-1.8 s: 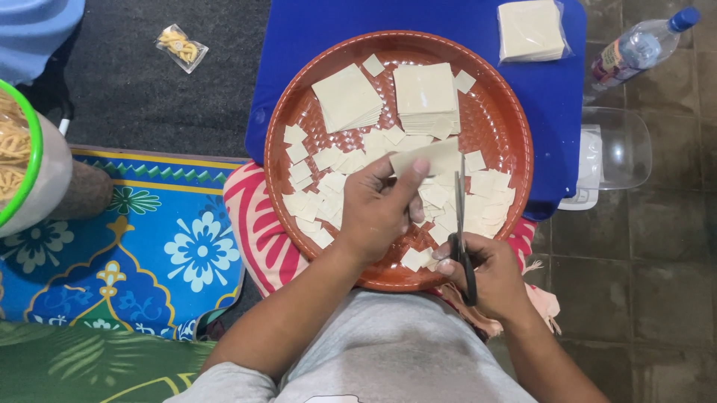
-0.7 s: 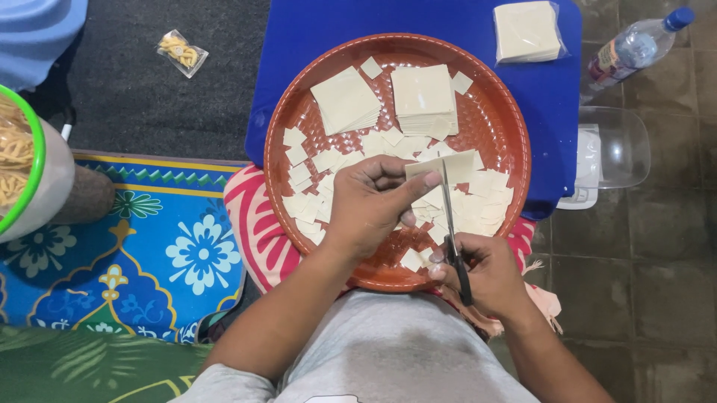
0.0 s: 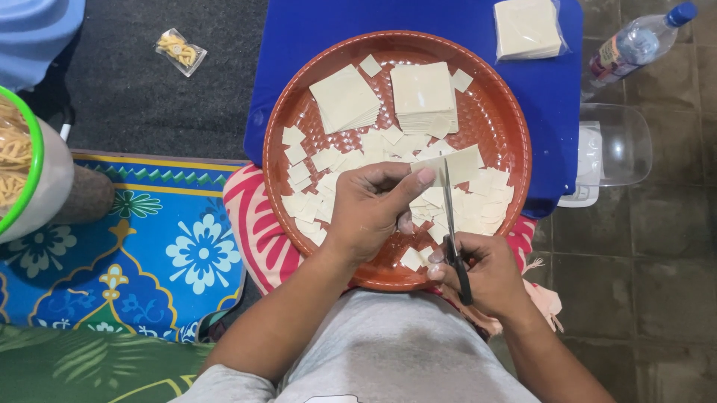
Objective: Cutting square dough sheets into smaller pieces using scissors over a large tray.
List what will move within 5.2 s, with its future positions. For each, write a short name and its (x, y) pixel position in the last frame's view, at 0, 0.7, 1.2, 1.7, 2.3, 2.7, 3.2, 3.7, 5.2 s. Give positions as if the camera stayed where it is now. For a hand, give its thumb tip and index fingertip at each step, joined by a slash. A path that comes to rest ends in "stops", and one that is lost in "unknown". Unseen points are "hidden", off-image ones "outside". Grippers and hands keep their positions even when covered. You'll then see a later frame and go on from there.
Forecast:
black-handled scissors: (451, 232) (455, 228) (455, 207) (470, 189) (515, 175) (456, 243) (459, 245) (457, 239) (458, 235)
dough strip: (445, 168) (423, 169) (407, 150) hidden hidden hidden hidden hidden hidden
dough strip: hidden hidden hidden (431, 194) (417, 193) (413, 143) (432, 174) (437, 175) (416, 179)
left hand: (431, 175)/(425, 176) (424, 167)/(419, 174) (404, 151)/(405, 158) (418, 194)/(419, 169) (426, 201)/(425, 187) (411, 157)/(410, 143) (429, 180)/(429, 167) (437, 183)/(438, 171) (433, 183)/(435, 169)
right hand: (426, 276)/(437, 266) (429, 263)/(440, 256) (416, 237)/(424, 226) (450, 220)/(453, 211) (469, 217)/(479, 200) (435, 288)/(445, 269) (434, 296)/(443, 272) (429, 285)/(439, 263) (428, 274)/(448, 272)

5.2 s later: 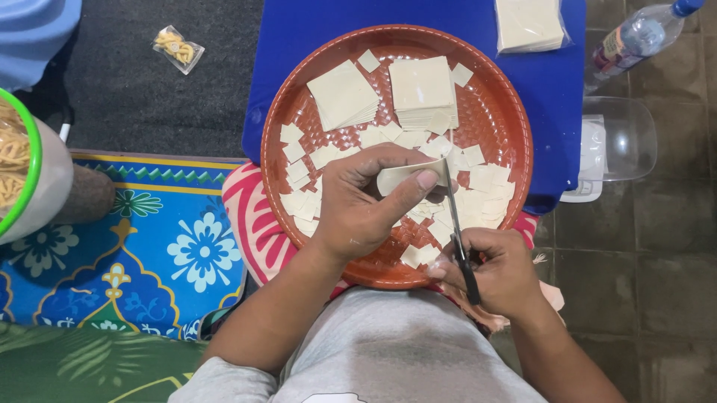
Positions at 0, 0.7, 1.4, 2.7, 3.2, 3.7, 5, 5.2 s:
black-handled scissors: (458, 233) (461, 230) (454, 235) (509, 212) (548, 209) (553, 208) (533, 249) (533, 250)
dough strip: (412, 177) (409, 159) (433, 154) hidden hidden hidden hidden hidden
pile of small dough squares: (426, 208) (426, 208) (426, 208) (426, 208) (398, 186) (400, 183) (407, 189) (410, 190)
left hand: (430, 180)/(432, 167) (408, 163)/(423, 146) (403, 155)/(411, 122) (342, 156)/(338, 129) (367, 204)/(363, 170) (404, 253)/(416, 239) (396, 192)/(393, 159) (426, 207)/(411, 157)
right hand: (428, 272)/(448, 270) (438, 265)/(452, 266) (435, 275)/(447, 269) (473, 236)/(478, 241) (510, 217)/(507, 221) (514, 217)/(510, 221) (500, 243)/(500, 249) (497, 244)/(498, 250)

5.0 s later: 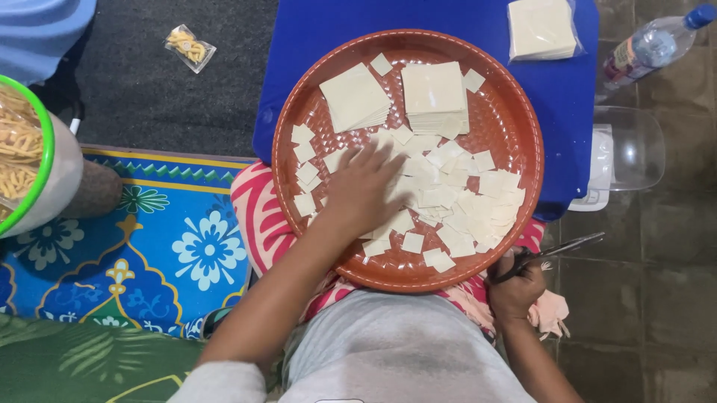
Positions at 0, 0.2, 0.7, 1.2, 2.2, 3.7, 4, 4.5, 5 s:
left hand: (402, 195)/(401, 163) (432, 211)/(418, 161) (445, 240)/(461, 195) (425, 220)/(438, 202) (378, 114)/(387, 92) (370, 109)/(372, 101) (374, 110)/(385, 98) stops

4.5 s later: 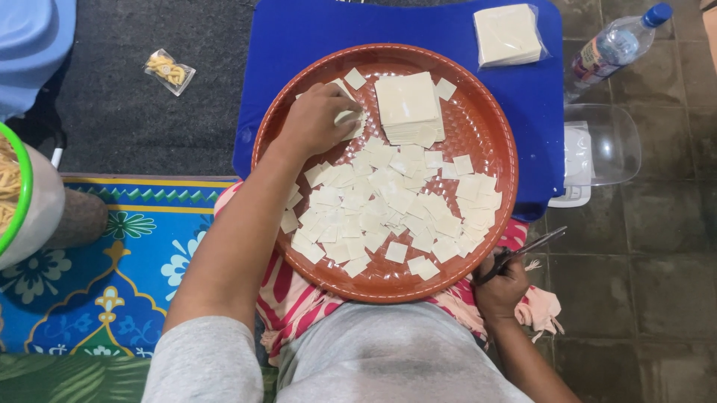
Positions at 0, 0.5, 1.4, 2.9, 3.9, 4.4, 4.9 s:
black-handled scissors: (516, 252) (517, 252) (516, 250) (515, 217) (525, 201) (529, 209) (496, 251)
square dough sheet: (337, 106) (338, 108) (347, 110) (425, 239) (434, 244) (437, 250) (411, 255)
left hand: (352, 123)/(358, 112) (351, 118)/(355, 111) (327, 101)/(325, 92) (434, 253)/(430, 226) (424, 278)/(440, 239) (424, 273)/(437, 241) (412, 241)/(421, 233)
right hand: (486, 250)/(488, 255) (486, 249)/(490, 256) (486, 248)/(488, 256) (448, 235)/(459, 228) (461, 223)/(466, 222) (458, 228)/(465, 226) (427, 254)/(437, 245)

